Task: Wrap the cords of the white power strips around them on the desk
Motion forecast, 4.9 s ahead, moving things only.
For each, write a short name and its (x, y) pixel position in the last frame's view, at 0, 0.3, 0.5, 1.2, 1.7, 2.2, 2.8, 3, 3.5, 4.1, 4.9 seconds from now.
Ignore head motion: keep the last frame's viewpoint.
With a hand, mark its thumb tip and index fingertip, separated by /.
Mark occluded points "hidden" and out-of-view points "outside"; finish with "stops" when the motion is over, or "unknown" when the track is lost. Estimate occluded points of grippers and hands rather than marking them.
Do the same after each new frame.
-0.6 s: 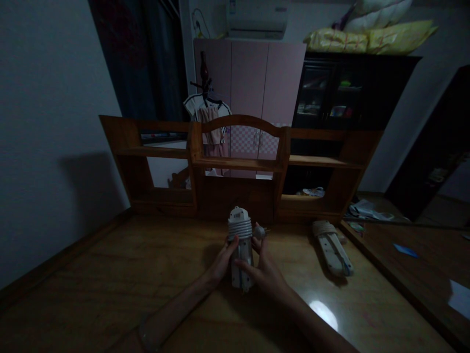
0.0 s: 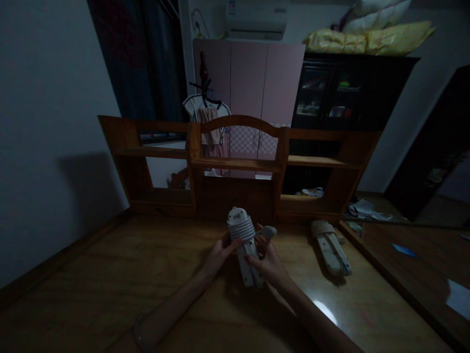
left hand: (241, 239)/(243, 233) (241, 241)/(244, 235) (242, 241)/(244, 237) (244, 244)/(244, 234) (244, 246)/(244, 233) stops
right hand: (248, 256)/(259, 224) (249, 258)/(254, 227) (249, 257)/(253, 227) (246, 252)/(249, 239) (247, 252)/(249, 238) (247, 251)/(248, 238) (248, 252)/(250, 236) (248, 251)/(252, 233) (247, 252)/(254, 230) stops

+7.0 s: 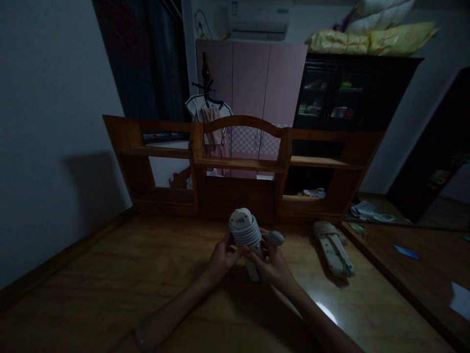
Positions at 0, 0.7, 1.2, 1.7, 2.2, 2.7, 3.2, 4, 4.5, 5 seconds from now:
white power strip with coiled cord: (249, 246) (249, 246) (249, 246) (249, 246) (249, 247) (249, 247) (252, 255) stops

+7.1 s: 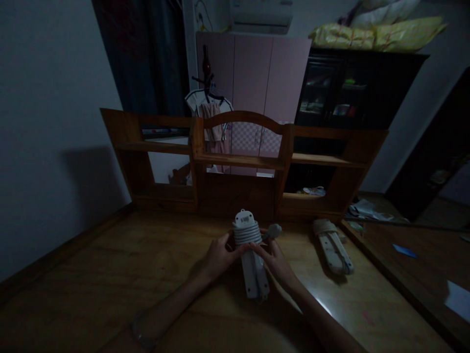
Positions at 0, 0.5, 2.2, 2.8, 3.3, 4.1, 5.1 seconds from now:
white power strip with coiled cord: (251, 255) (252, 253) hidden (259, 252) (258, 247) (253, 251) (252, 251)
left hand: (247, 245)/(243, 237) (247, 244)/(243, 234) (244, 245)/(237, 227) (245, 242)/(241, 228) (249, 244)/(251, 236) (244, 238)/(248, 233) (246, 240)/(247, 229)

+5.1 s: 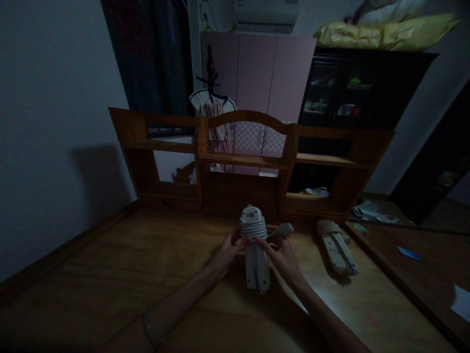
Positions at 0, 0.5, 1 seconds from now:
left hand: (250, 238)/(250, 227) (245, 235)/(251, 235) (250, 236)/(256, 238)
right hand: (261, 238)/(263, 228) (270, 232)/(264, 230) (269, 233)/(267, 246)

